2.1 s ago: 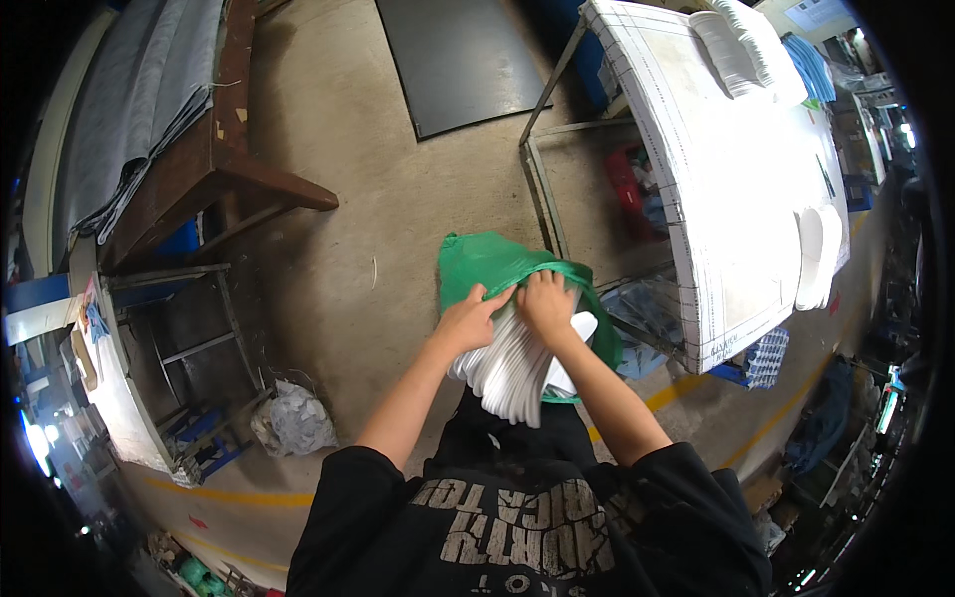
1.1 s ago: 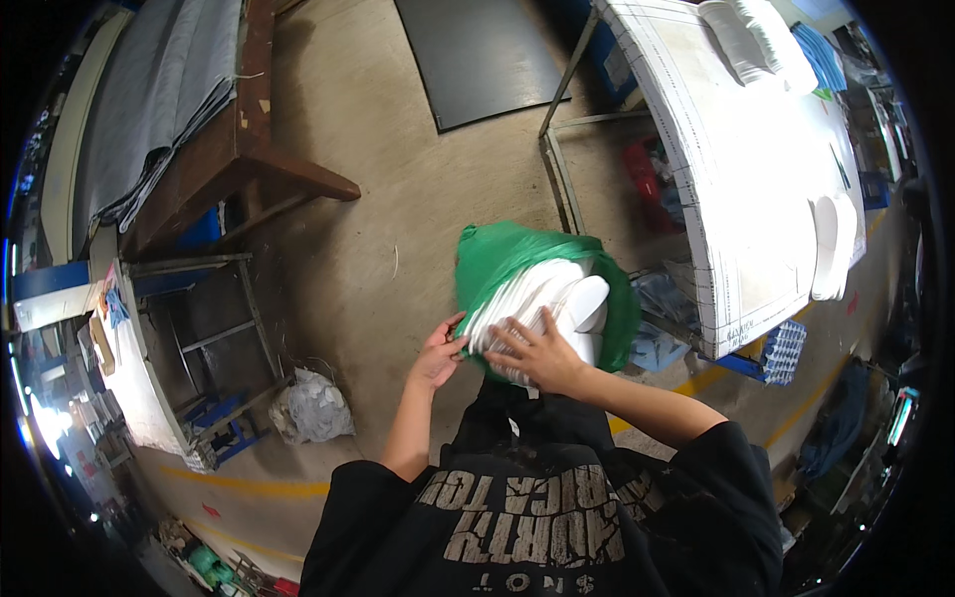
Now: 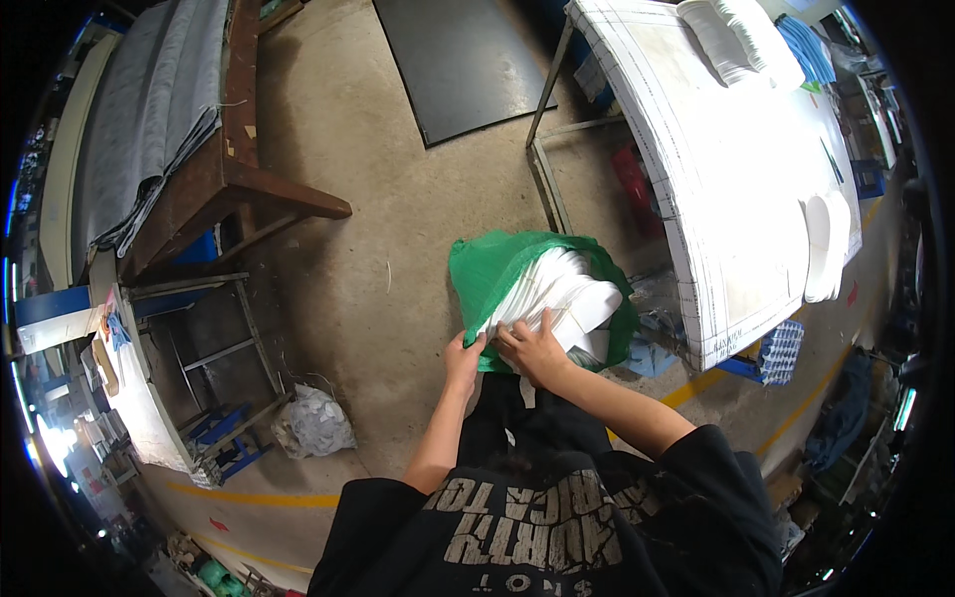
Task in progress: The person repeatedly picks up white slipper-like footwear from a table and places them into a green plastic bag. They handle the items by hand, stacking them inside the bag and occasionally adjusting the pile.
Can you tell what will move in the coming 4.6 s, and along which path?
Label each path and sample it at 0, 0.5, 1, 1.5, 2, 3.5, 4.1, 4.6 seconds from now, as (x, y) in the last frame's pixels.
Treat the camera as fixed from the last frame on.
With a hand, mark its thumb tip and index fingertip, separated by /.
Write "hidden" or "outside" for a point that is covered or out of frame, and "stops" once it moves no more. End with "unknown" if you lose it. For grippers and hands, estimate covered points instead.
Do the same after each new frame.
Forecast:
green plastic bag: (515, 266) (510, 272) (501, 288) (547, 282) (554, 285) (539, 273) (527, 272) (531, 280)
bundle of white slipper soles: (540, 298) (490, 323) (456, 352) (467, 273) (508, 287) (496, 304) (487, 307) (488, 295)
bundle of white slipper soles: (761, 37) (761, 37) (761, 37) (761, 37) (761, 37) (761, 37) (752, 31) (806, 135)
left hand: (482, 333)/(485, 334) (414, 365)/(414, 373) (424, 386)/(434, 382) (400, 312)/(406, 315) (438, 313)/(444, 317) (430, 341)/(421, 339) (477, 389)/(473, 393) (454, 376)/(456, 373)
right hand: (519, 360)/(498, 341) (469, 405)/(443, 360) (565, 347)/(569, 353) (602, 362)/(597, 369) (598, 380)/(606, 374) (779, 114)/(788, 68) (771, 90)/(771, 48) (798, 190)/(819, 146)

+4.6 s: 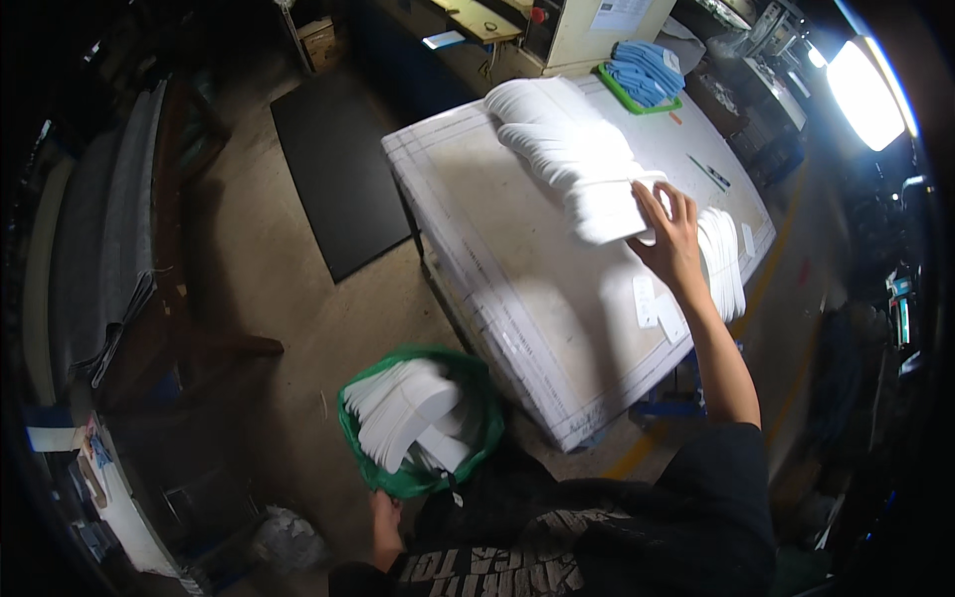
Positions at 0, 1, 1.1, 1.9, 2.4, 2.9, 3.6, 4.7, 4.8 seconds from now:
green plastic bag: (433, 391) (436, 402) (438, 413) (414, 411) (419, 412) (421, 411) (426, 405) (431, 416) (436, 410)
bundle of white slipper soles: (398, 410) hidden hidden hidden hidden hidden (366, 448) (378, 392) (386, 382)
bundle of white slipper soles: (604, 187) (395, 444) (394, 444) (406, 483) (415, 482) (421, 482) (448, 481) (454, 419) (459, 415)
left hand: (379, 484)/(383, 482) (397, 502)/(392, 494) (394, 501)/(387, 490) (422, 498)/(441, 459) (427, 507)/(447, 467) (444, 504)/(463, 462) (463, 480)/(466, 439) (451, 467)/(458, 433) (448, 457)/(462, 429)
right hand: (635, 238)/(639, 184) (455, 477)/(449, 445) (464, 475)/(469, 434) (485, 486)/(485, 485) (494, 480)/(504, 474) (489, 452)/(495, 453) (495, 471)/(507, 468) (495, 468)/(496, 471) (502, 466)/(501, 470)

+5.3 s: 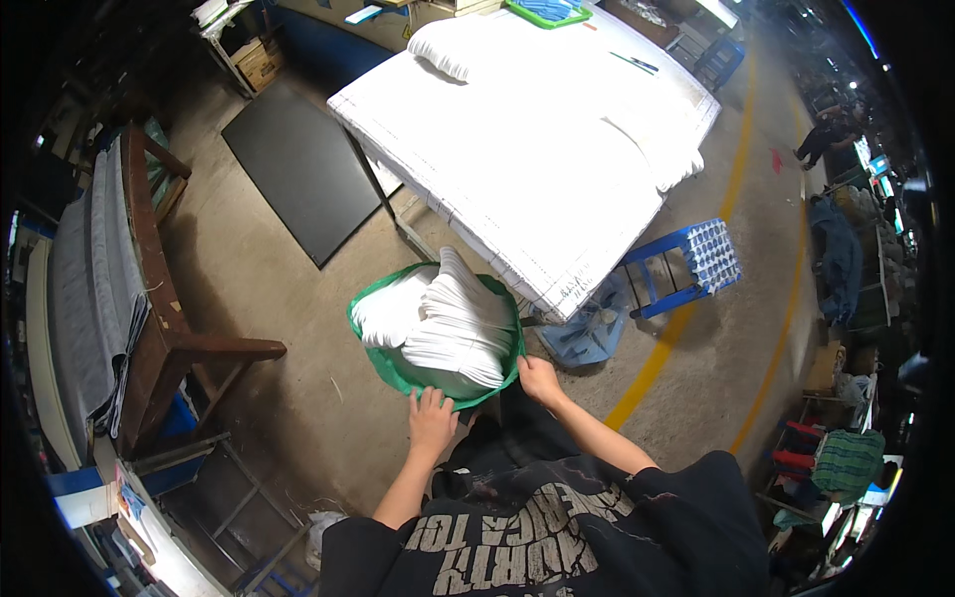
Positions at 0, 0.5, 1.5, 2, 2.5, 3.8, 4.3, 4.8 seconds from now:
green plastic bag: (433, 336) (434, 344) (417, 330) (413, 340) (421, 340) (391, 341) (403, 323) (406, 315)
bundle of white slipper soles: (388, 310) (390, 331) (407, 344) (403, 338) (410, 317) hidden hidden (411, 297)
bundle of white slipper soles: (460, 325) (451, 346) (465, 358) (461, 358) (466, 337) (444, 281) (464, 275) (469, 312)
bundle of white slipper soles: (451, 48) (451, 48) (473, 59) (471, 63) (436, 148) (366, 338) (379, 349) (386, 364)
left hand: (455, 413)/(450, 400) (430, 422)/(427, 419) (434, 418)/(434, 420) (429, 428)/(419, 425) (429, 423)/(408, 402) (426, 393)/(395, 370) (432, 394)/(427, 395) (439, 389)/(438, 376)
right hand: (517, 357)/(522, 367) (545, 291)/(532, 305) (499, 79)/(512, 47) (481, 82)/(496, 43) (495, 158)/(477, 101) (407, 367)/(379, 359) (422, 379)/(391, 338) (425, 390)/(402, 367)

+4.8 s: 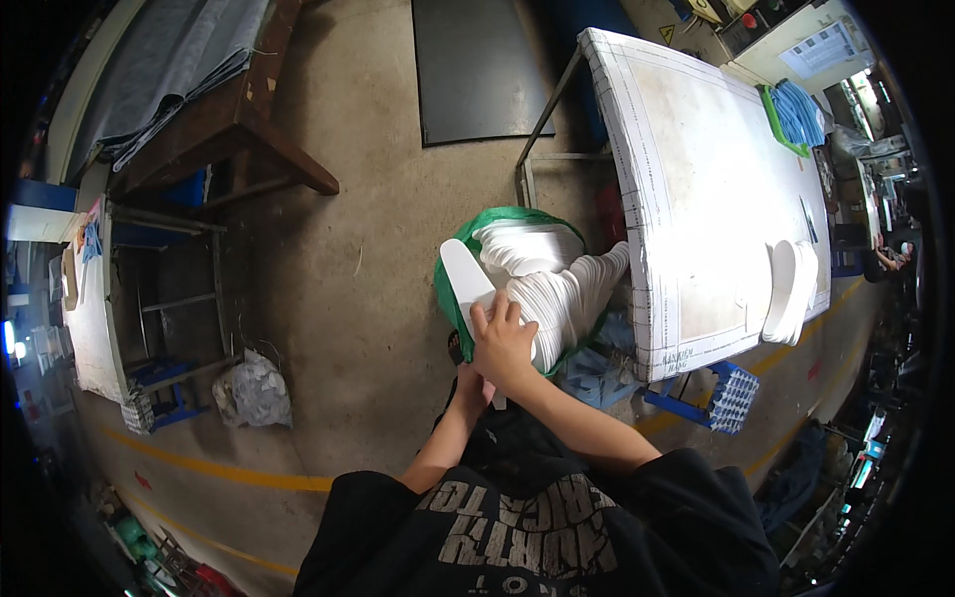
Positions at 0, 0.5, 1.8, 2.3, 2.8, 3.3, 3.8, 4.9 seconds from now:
green plastic bag: (507, 261) (500, 263) (511, 259) (522, 259) (523, 265) (527, 265) (522, 264) (499, 267)
bundle of white slipper soles: (525, 249) (540, 274) (541, 274) (545, 268) (538, 263) (548, 263) (534, 258) (517, 246)
bundle of white slipper soles: (564, 303) (571, 327) (566, 324) (569, 319) (558, 325) (567, 323) (556, 317) (543, 309)
bundle of white slipper soles: (475, 298) (490, 308) (481, 321) (501, 323) (491, 318) (506, 313) (485, 296) (464, 286)
left hand: (488, 348)/(491, 333) (470, 364)/(467, 357) (458, 300)/(450, 294) (482, 349)/(485, 354) (481, 365)/(485, 358) (491, 359)/(473, 337) (471, 348)/(457, 329) (460, 349)/(466, 344)
right hand: (484, 344)/(482, 309) (487, 356)/(505, 312) (469, 292)/(480, 285) (555, 388)/(548, 362) (502, 385)/(509, 357) (499, 369)/(504, 349) (485, 346)/(482, 328) (474, 348)/(475, 340)

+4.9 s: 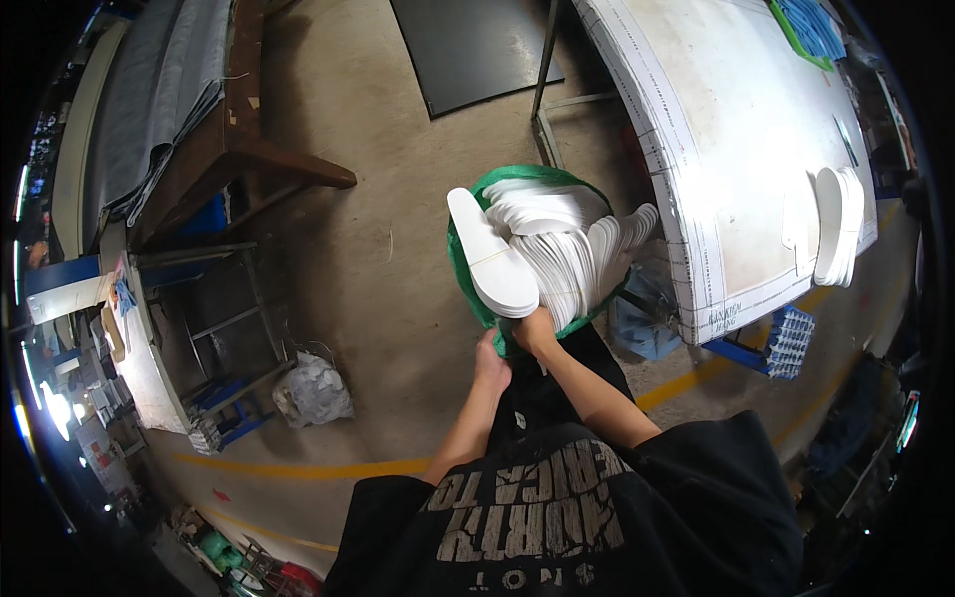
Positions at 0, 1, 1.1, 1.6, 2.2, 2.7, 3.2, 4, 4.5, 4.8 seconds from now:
green plastic bag: (525, 231) (507, 251) (501, 254) (517, 251) (504, 262) (519, 223) (509, 223) (512, 219) (511, 226) (516, 233)
bundle of white slipper soles: (540, 206) (495, 216) (486, 222) (517, 256) hidden hidden hidden hidden hidden hidden
bundle of white slipper soles: (579, 269) (519, 277) (518, 280) (553, 310) hidden hidden hidden (547, 354) (540, 352) hidden
bundle of white slipper soles: (492, 257) (443, 267) (443, 276) (476, 311) (528, 309) (495, 353) (479, 363) (480, 350) (469, 363) (472, 369)
bundle of white slipper soles: (837, 225) (850, 234) (841, 222) (824, 206) (583, 237) (582, 312) (548, 307) (525, 288) (529, 299) (542, 302)
left hand: (497, 324)/(504, 316) (450, 329)/(450, 333) (447, 332)/(444, 335) (473, 380)/(469, 386) (513, 219)/(515, 203) (493, 237)/(486, 242) (480, 250)/(473, 258) (486, 247)/(479, 251) (530, 288)/(524, 244) (529, 345)/(545, 272)
right hand: (513, 320)/(513, 311) (819, 264)/(837, 248) (822, 250)/(854, 237) (823, 229)/(853, 211) (606, 260)/(583, 253) (614, 291)/(592, 304) (545, 278)/(558, 255) (536, 331)/(520, 254) (516, 303)/(510, 240) (579, 259)/(581, 254)

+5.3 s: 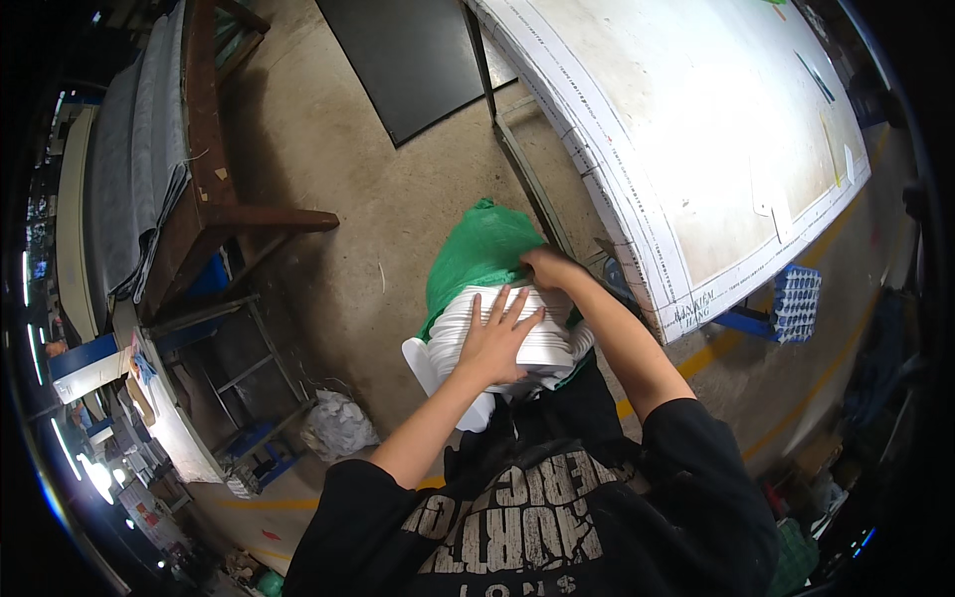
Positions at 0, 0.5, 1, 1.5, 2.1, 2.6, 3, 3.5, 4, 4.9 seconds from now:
green plastic bag: (485, 257) (486, 254) (489, 254) (497, 248) (520, 246) (508, 248) (516, 255) (504, 257) (567, 293) (624, 325)
bundle of white slipper soles: hidden hidden hidden hidden hidden hidden (458, 370) (481, 368) (539, 375) (605, 386)
bundle of white slipper soles: (445, 388) (428, 380) (424, 380) (426, 377) (438, 379) (412, 375) (406, 378) (417, 386) (462, 384) (546, 425)
bundle of white slipper soles: (503, 334) (484, 339) (486, 336) (477, 326) (475, 315) (465, 315) (457, 311) (455, 311) (519, 307) (571, 348)
left hand: (520, 375)/(540, 311) (507, 368)/(516, 313) (502, 362)/(518, 301) (551, 367)/(551, 322) (552, 334)/(544, 308) (544, 338)/(535, 309) (534, 343)/(526, 299) (381, 346)/(402, 346) (426, 357)/(447, 348) (518, 427)/(516, 419)
right hand: (532, 274)/(523, 265) (507, 284)/(517, 283) (547, 297)/(551, 288) (543, 277)/(545, 283) (558, 292)/(568, 285) (558, 330)/(561, 329) (558, 356)/(556, 364) (560, 347)/(565, 352) (621, 368)/(624, 373) (624, 405)/(632, 405)

